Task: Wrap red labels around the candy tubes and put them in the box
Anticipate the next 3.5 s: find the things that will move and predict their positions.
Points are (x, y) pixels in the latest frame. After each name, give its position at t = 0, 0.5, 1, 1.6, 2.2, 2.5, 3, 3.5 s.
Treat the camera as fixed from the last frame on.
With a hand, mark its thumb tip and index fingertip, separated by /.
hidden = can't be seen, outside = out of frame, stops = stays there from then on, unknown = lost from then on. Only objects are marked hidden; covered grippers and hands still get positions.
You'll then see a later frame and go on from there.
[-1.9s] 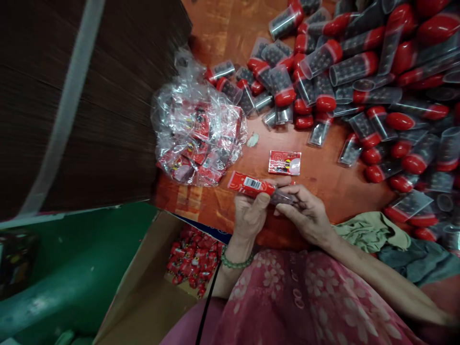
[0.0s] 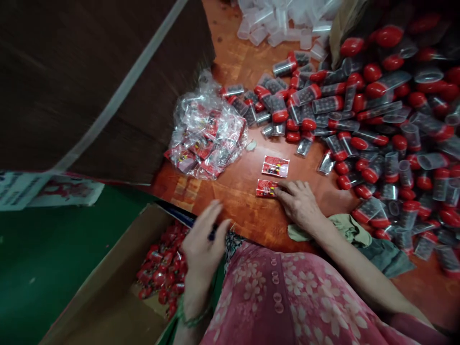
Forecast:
red-capped candy tube: hidden hidden hidden (314, 184) (303, 192) (294, 198) (293, 198) (289, 206)
red label sleeve: (267, 189) (269, 188) (272, 189) (274, 196) (275, 199) (273, 201) (275, 201) (278, 210)
right hand: (277, 198)/(271, 193) (281, 194)/(277, 187) (297, 146)/(309, 135) (312, 194)/(310, 179) (307, 200)/(300, 186) (302, 203)/(289, 193) (309, 202)/(292, 192) (302, 208)/(283, 202)

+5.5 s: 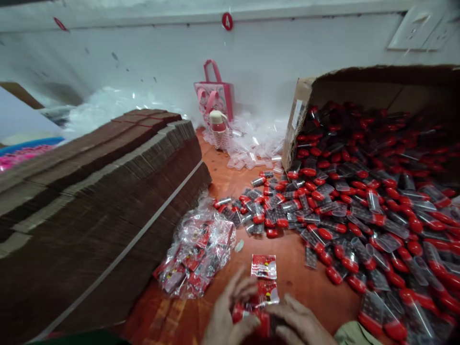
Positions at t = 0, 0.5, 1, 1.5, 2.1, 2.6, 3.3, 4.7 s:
red-capped candy tube: (267, 323) (274, 285) (272, 282) (267, 279) (263, 278) (262, 278) (262, 276) (261, 272)
red label sleeve: (248, 316) (255, 273) (250, 271) (244, 266) (246, 263) (242, 267) (243, 265) (248, 267)
left hand: (254, 313)/(248, 263) (270, 290)/(272, 283) (260, 278)/(265, 270) (258, 278)/(260, 268) (247, 273)/(252, 256) (240, 256)/(245, 259) (241, 257)/(245, 257) (249, 259)/(255, 261)
right hand: (275, 327)/(260, 307) (276, 295)/(268, 276) (271, 293)/(275, 276) (268, 293)/(273, 278) (271, 293)/(267, 278) (271, 291)/(266, 275) (270, 287)/(265, 272) (268, 282)/(258, 264)

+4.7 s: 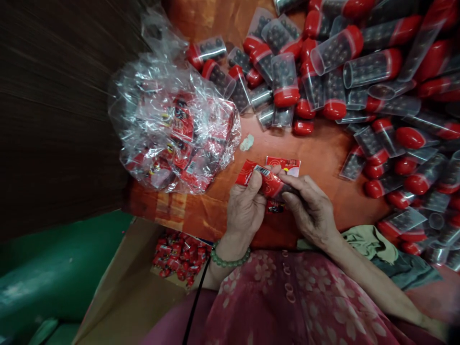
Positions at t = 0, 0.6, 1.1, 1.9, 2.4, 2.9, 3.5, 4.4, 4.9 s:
red-capped candy tube: (279, 187) (290, 186) (288, 185) (284, 205) (287, 217) (285, 221) (288, 215) (280, 234) (224, 270)
red label sleeve: (259, 178) (273, 169) (269, 170) (268, 190) (271, 200) (269, 205) (272, 209) (270, 230) (218, 269)
left hand: (263, 171)/(269, 171) (285, 188)/(286, 197) (284, 190)/(284, 193) (283, 219)/(286, 222) (297, 228)/(286, 213) (285, 224)/(285, 218) (302, 224)/(300, 209) (275, 238)/(284, 217) (219, 273)/(230, 250)
right hand: (286, 196)/(276, 176) (296, 191)/(290, 170) (287, 195)/(287, 176) (289, 213)/(282, 193) (287, 232)/(288, 197) (287, 237)/(281, 202) (293, 233)/(299, 200) (282, 249)/(286, 234) (262, 282)/(261, 259)

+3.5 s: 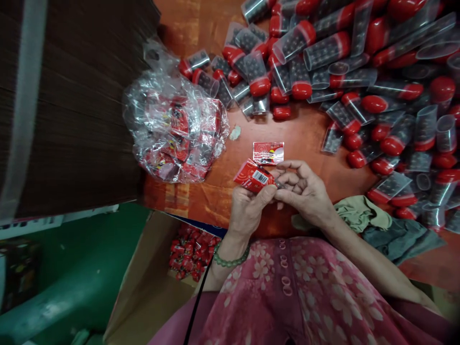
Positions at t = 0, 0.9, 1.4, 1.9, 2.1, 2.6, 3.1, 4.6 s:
red-capped candy tube: (267, 182) (262, 198) (217, 232) hidden hidden hidden hidden hidden
red label sleeve: (254, 178) (252, 195) (212, 231) hidden hidden hidden hidden hidden
red-capped candy tube: (344, 118) (344, 118) (344, 118) (344, 118) (344, 118) (344, 118) hidden (296, 192)
red label sleeve: (270, 184) (270, 184) (270, 184) (270, 184) (273, 179) (269, 177) (270, 179) (268, 201)
left hand: (276, 184)/(281, 179) (251, 194)/(264, 184) (211, 231)/(223, 219) unknown
right hand: (270, 193)/(278, 170) (267, 213)/(270, 201) (250, 240)/(249, 223) (286, 191)/(276, 187) (283, 191)/(274, 190) (311, 164)/(307, 160) (338, 114)/(330, 115) (304, 198)/(303, 188)

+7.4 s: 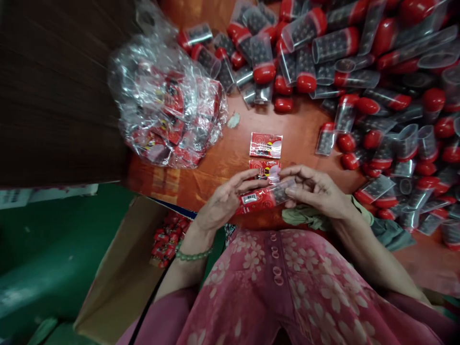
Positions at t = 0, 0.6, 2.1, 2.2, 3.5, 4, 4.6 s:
red-capped candy tube: (279, 192) (264, 185) (268, 169) (270, 170) hidden hidden hidden
red label sleeve: (256, 199) (238, 172) (253, 163) (255, 166) hidden hidden hidden
left hand: (242, 201)/(263, 173) (256, 179)/(263, 172) (261, 166)/(282, 165) (266, 170)/(286, 168) (158, 236)/(135, 229) (254, 185)/(270, 174) (262, 178)/(265, 181)
right hand: (286, 193)/(281, 179) (270, 192)/(267, 178) (262, 188)/(266, 183) (262, 189)/(268, 184) (270, 181)/(262, 175) (268, 183)/(263, 180) (318, 128)/(333, 122)

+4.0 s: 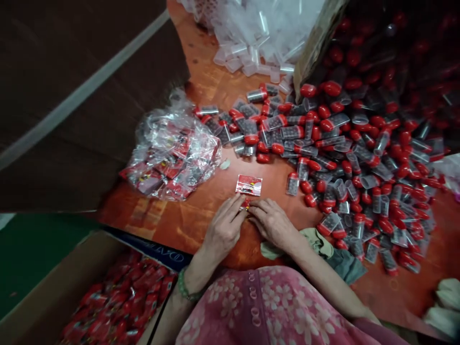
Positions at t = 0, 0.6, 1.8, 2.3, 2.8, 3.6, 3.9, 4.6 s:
red-capped candy tube: (303, 169) (302, 168) (275, 217) (265, 225) (261, 227) (253, 214) (247, 205) (246, 201)
red label sleeve: (247, 203) (246, 208) (251, 218) (249, 221) (252, 228) (231, 209) (225, 196) (224, 188)
left hand: (238, 218)/(252, 209) (245, 213)/(248, 216) (254, 222)/(251, 223) (253, 228)/(251, 230) (256, 232)/(256, 224) (243, 214)/(248, 209) (240, 205)/(248, 207) (238, 196)/(245, 203)
right hand: (251, 217)/(246, 214) (287, 177)/(296, 174) (277, 223)/(270, 214) (275, 234)/(262, 222) (262, 235)/(250, 229) (250, 218)/(246, 211) (245, 210)/(242, 204) (245, 208)/(244, 202)

